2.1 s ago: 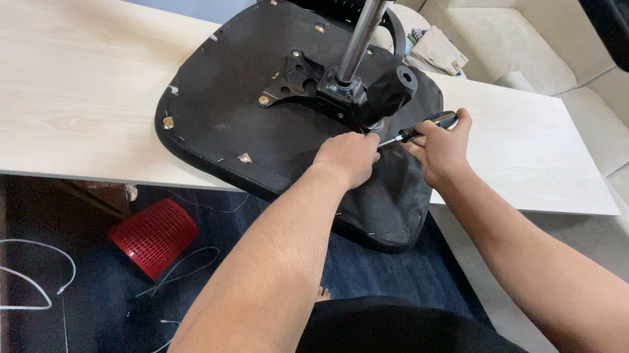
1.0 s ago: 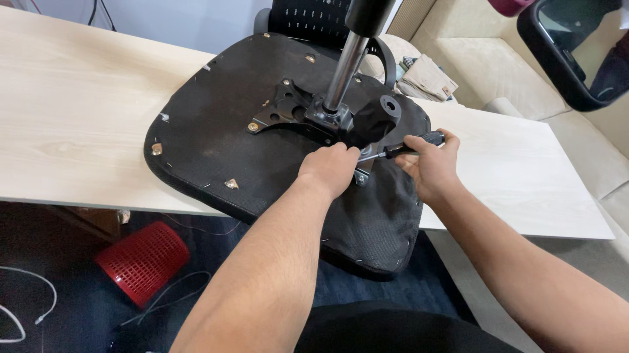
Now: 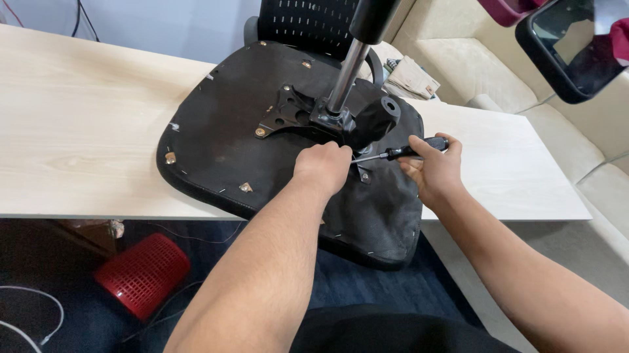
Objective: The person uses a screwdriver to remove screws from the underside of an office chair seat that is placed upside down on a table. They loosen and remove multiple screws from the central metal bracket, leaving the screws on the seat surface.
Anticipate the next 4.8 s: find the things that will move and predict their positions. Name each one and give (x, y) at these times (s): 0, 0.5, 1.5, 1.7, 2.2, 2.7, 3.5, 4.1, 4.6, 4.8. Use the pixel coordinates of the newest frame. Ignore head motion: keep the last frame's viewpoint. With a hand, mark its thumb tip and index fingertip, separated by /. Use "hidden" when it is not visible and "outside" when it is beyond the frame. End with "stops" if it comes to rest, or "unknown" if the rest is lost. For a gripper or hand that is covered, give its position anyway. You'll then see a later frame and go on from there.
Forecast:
black-handled screwdriver: (403, 151) (432, 137) (422, 142) (420, 144) (416, 145) (415, 147) (408, 139) (411, 142) (409, 139) (404, 142)
left hand: (336, 166)/(339, 163) (350, 165)/(354, 159) (362, 174)/(364, 173) (363, 174)/(364, 171) (361, 176)/(363, 174) (361, 176)/(363, 173) (356, 179)/(361, 173) (355, 176)/(357, 177) (361, 176)/(359, 176) (363, 177)/(361, 175)
right hand: (415, 139)/(437, 136) (448, 123)/(475, 114) (427, 132)/(462, 102) (425, 135)/(458, 106) (417, 129)/(438, 114) (425, 125)/(438, 105) (420, 129)/(427, 97) (425, 135)/(431, 105) (424, 132)/(429, 102) (414, 133)/(423, 106)

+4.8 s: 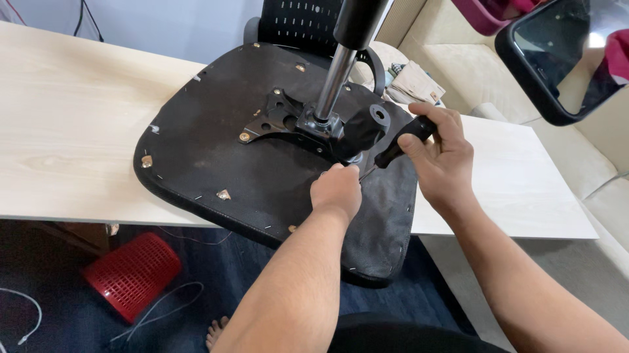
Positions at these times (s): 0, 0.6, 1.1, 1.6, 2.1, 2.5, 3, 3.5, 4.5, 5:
left hand: (355, 183)/(353, 181) (353, 181)/(353, 179) (352, 182)/(353, 178) (356, 181)/(355, 181) (353, 178)/(355, 180) (351, 180)/(354, 181) (356, 179)/(360, 178) (357, 174)/(362, 175) (392, 175)/(393, 158) (389, 174)/(395, 159)
right hand: (405, 140)/(414, 112) (414, 128)/(414, 110) (420, 127)/(424, 111) (411, 133)/(418, 119) (407, 134)/(409, 115) (416, 129)/(414, 115) (416, 133)/(417, 121) (412, 135)/(414, 117) (421, 130)/(417, 108) (413, 133)/(425, 132)

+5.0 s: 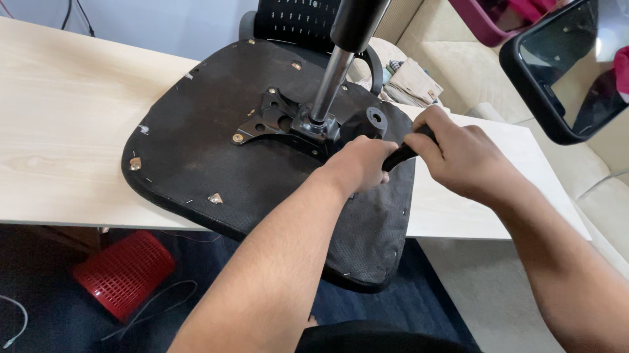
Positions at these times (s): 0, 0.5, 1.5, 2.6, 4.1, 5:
black-handled screwdriver: (400, 155) (399, 157) (387, 175) (390, 164) (397, 147) (404, 144)
left hand: (386, 178)/(393, 162) (383, 181)/(388, 169) (349, 182)/(356, 185) (354, 193)/(357, 188) (390, 173)/(387, 159) (399, 168)/(388, 153)
right hand: (410, 137)/(422, 136) (402, 138)/(411, 137) (385, 171)/(400, 167) (412, 168)/(407, 160) (422, 134)/(423, 114) (434, 124)/(430, 110)

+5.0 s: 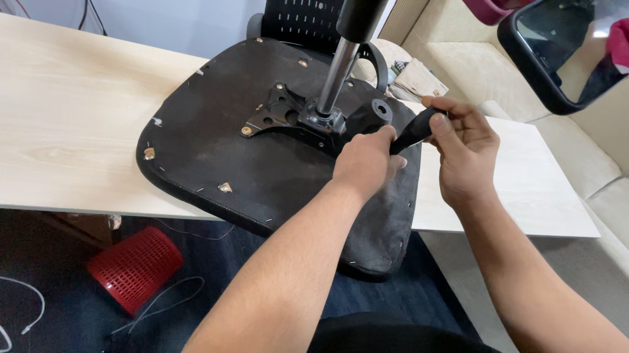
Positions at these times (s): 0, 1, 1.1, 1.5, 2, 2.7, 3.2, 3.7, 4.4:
right hand: (438, 116)/(433, 103) (444, 121)/(437, 111) (445, 117)/(439, 110) (443, 123)/(434, 109) (432, 117)/(424, 103) (426, 105)/(417, 91) (427, 104)/(416, 92) (431, 109)/(425, 94) (425, 109)/(421, 95)

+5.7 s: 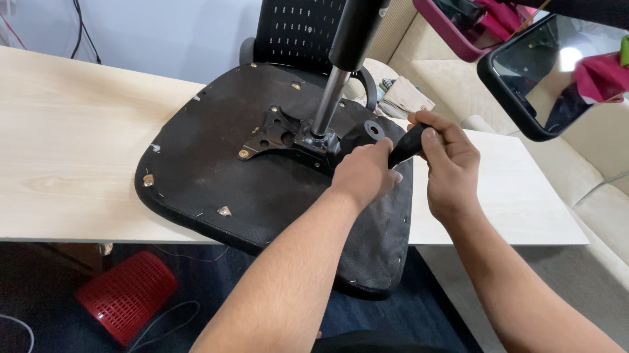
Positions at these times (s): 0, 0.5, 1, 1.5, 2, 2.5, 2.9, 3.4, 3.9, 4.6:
black-handled screwdriver: (403, 149) (404, 148) (401, 146) (400, 141) stops
left hand: (398, 177)/(387, 160) (393, 170)/(389, 161) (394, 172)/(386, 159) (388, 164)/(389, 148) (389, 168)/(383, 153) (394, 163)/(384, 148) (395, 169)/(384, 153) stops
right hand: (430, 133)/(420, 119) (433, 130)/(418, 118) (429, 131)/(419, 114) (426, 116)/(413, 105) (420, 112)/(412, 99) (414, 117)/(408, 102) (415, 120)/(415, 105) (413, 120)/(413, 104) (412, 123)/(413, 104) (413, 123)/(408, 106)

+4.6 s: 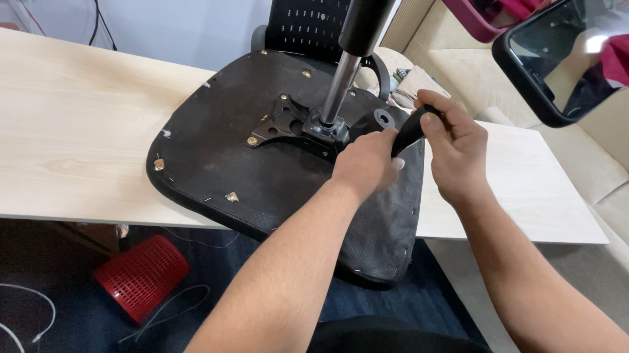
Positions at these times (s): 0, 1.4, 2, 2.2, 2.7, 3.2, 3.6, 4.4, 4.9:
right hand: (425, 117)/(420, 99) (436, 107)/(423, 97) (439, 109)/(425, 96) (439, 114)/(423, 99) (438, 115)/(429, 102) (440, 114)/(430, 101) (447, 115)/(436, 103) (441, 109)/(429, 93) (445, 112)/(433, 98)

